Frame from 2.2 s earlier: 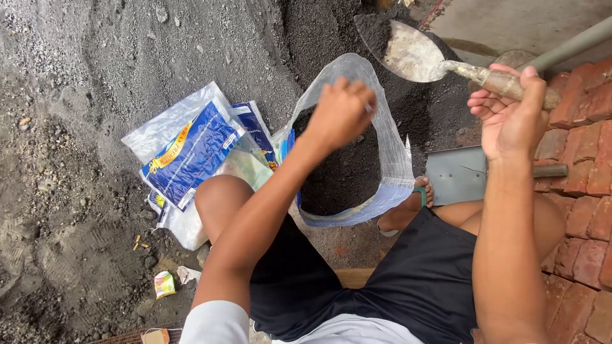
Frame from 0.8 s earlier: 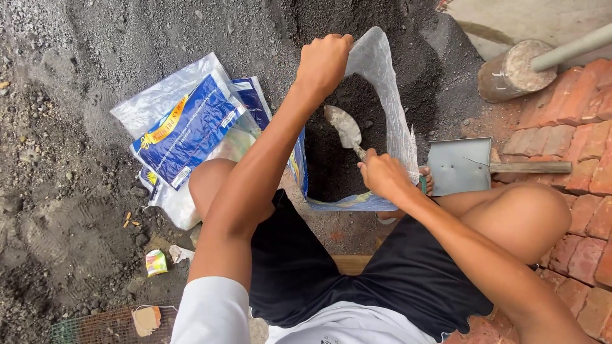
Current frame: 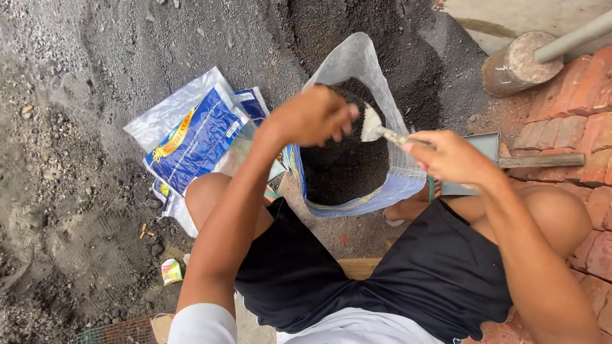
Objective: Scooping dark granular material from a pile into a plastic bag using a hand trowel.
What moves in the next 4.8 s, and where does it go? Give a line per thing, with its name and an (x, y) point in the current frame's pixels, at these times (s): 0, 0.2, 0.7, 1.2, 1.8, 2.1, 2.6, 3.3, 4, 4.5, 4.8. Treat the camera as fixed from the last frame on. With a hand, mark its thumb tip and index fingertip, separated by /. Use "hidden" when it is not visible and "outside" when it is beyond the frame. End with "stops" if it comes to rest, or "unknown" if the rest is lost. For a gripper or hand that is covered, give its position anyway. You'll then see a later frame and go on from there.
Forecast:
metal hand trowel with wooden handle: (374, 128) (404, 110) (432, 67) (442, 3) (381, 104) (362, 119) (354, 135) (409, 84) (404, 46) (439, 40) (406, 99)
left hand: (353, 110)/(348, 131) (385, 156)/(398, 136) (370, 81)/(371, 57) (317, 67)/(306, 74) (332, 55)/(325, 68) (331, 52)/(325, 64) (344, 54)/(328, 78) (402, 161)/(411, 143) (309, 80)/(302, 73) (396, 146)/(400, 134) (308, 85)/(284, 75)
right hand: (413, 149)/(402, 143) (451, 132)/(439, 131) (458, 91)/(457, 100) (463, 57)/(471, 26) (408, 142)/(399, 118) (364, 151)/(372, 140) (375, 148)/(373, 142) (484, 102)/(464, 89) (413, 81)/(417, 63) (486, 90)/(486, 61) (466, 138)/(460, 109)

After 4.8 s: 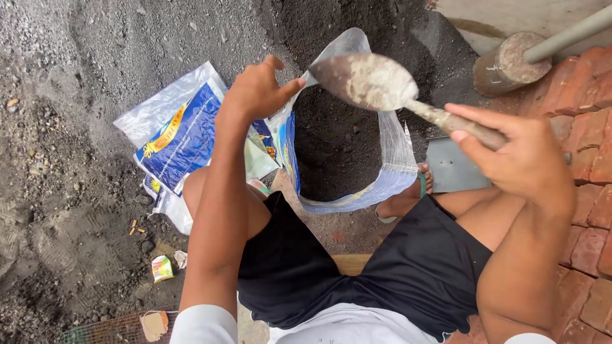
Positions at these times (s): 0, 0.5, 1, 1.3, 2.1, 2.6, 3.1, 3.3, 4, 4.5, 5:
metal hand trowel with wooden handle: (402, 96) (335, 117) (335, 145) (342, 141) (423, 61) (405, 72) (429, 42) (403, 106) (341, 124) (338, 140) (342, 130)
left hand: (305, 80)/(281, 70) (306, 67)/(296, 86) (311, 70)/(303, 86) (326, 51)/(307, 74) (394, 142)/(406, 122) (314, 93)/(298, 85) (302, 58)/(293, 78) (295, 53)/(293, 68) (325, 55)/(317, 64) (305, 65)/(302, 77) (308, 55)/(301, 70)
right hand: (459, 134)/(453, 106) (348, 151)/(353, 135) (351, 157)/(349, 161) (370, 154)/(364, 151) (498, 83)/(480, 75) (411, 88)/(410, 85) (484, 96)/(482, 68) (469, 154)/(460, 119) (350, 155)/(356, 135) (347, 154)/(347, 153) (367, 144)/(363, 140)

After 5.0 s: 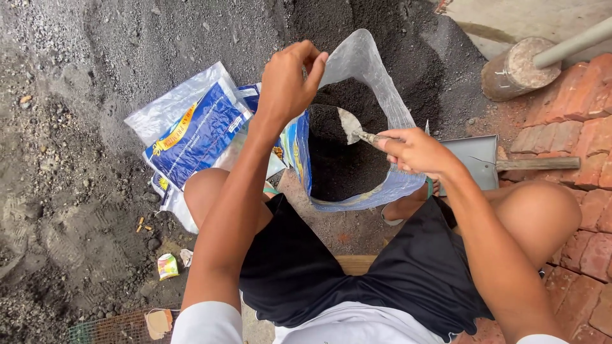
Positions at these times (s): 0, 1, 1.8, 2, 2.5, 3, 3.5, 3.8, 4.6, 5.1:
metal hand trowel with wooden handle: (354, 130) (438, 75) (457, 29) (435, 56) (358, 107) (346, 137) (356, 126) (388, 107) (428, 85) (456, 35)
left hand: (325, 55)/(318, 70) (363, 84)/(366, 65) (404, 151)/(427, 126) (382, 151)/(364, 156) (322, 77)/(320, 82) (298, 91)/(295, 100) (345, 133)/(341, 147) (390, 153)/(386, 145) (318, 71)/(313, 81) (392, 146)/(426, 121)
right hand: (379, 144)/(375, 140) (464, 106)/(454, 97) (506, 81)/(505, 47) (522, 99)/(503, 72) (369, 140)/(369, 120) (357, 160)/(361, 165) (383, 147)/(377, 144) (429, 134)/(414, 131) (427, 109)/(431, 108) (466, 91)/(470, 77)

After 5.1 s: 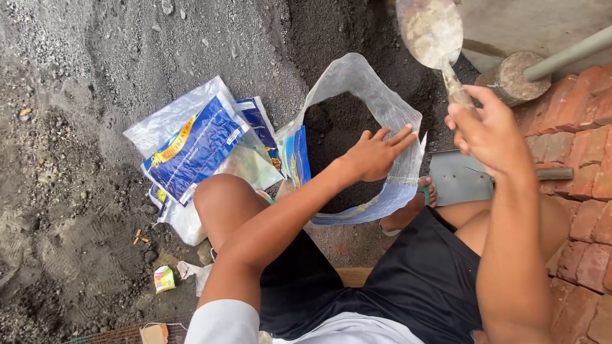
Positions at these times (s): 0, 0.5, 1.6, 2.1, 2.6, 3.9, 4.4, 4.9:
metal hand trowel with wooden handle: (441, 53) (384, 133) (358, 150) (386, 114) (427, 84) (407, 113) (341, 186) (370, 119)
left hand: (383, 157)/(415, 134) (321, 95)/(302, 68) (340, 70)/(333, 92) (378, 167)/(403, 147) (345, 96)/(345, 92) (310, 88)/(301, 96) (295, 101)/(301, 107) (315, 85)/(306, 86)
right hand: (452, 106)/(455, 92) (414, 169)/(404, 139) (369, 164)/(374, 168) (442, 141)/(419, 129) (462, 116)/(444, 113) (468, 132)/(457, 115) (350, 190)/(346, 187) (369, 136)/(371, 126)

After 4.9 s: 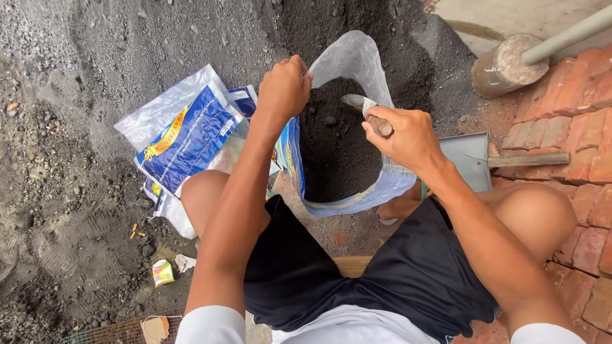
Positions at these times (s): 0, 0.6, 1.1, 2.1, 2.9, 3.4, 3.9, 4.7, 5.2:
metal hand trowel with wooden handle: (367, 107) (359, 103) (353, 128) (388, 104) (412, 53) (414, 33) (372, 117) (331, 148) (334, 143)
left hand: (310, 73)/(301, 74) (385, 192)/(376, 195) (308, 87)/(304, 87) (385, 165)/(394, 142) (318, 85)/(309, 63) (393, 139)/(400, 123) (353, 140)/(345, 146) (313, 99)/(309, 103) (298, 86)/(296, 98)
right hand: (366, 124)/(368, 114) (366, 127)/(377, 126) (358, 158)/(366, 155) (441, 135)/(429, 141) (411, 80)/(409, 80) (456, 98)/(455, 70) (402, 152)/(394, 129) (327, 171)/(331, 167) (340, 163)/(336, 158)

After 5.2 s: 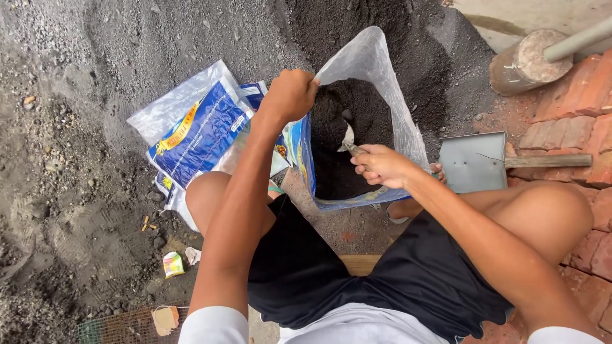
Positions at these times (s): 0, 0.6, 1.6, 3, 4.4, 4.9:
metal hand trowel with wooden handle: (347, 141) (398, 118) (415, 86) (393, 104) (351, 140) (405, 109)
left hand: (312, 84)/(310, 96) (383, 168)/(360, 178) (326, 87)/(326, 74) (322, 79)/(315, 88) (307, 91)/(303, 90) (389, 165)/(374, 162)
right hand: (353, 162)/(348, 157) (448, 148)/(426, 127) (412, 95)/(411, 95) (423, 142)/(417, 115) (360, 166)/(356, 159) (449, 150)/(418, 134)

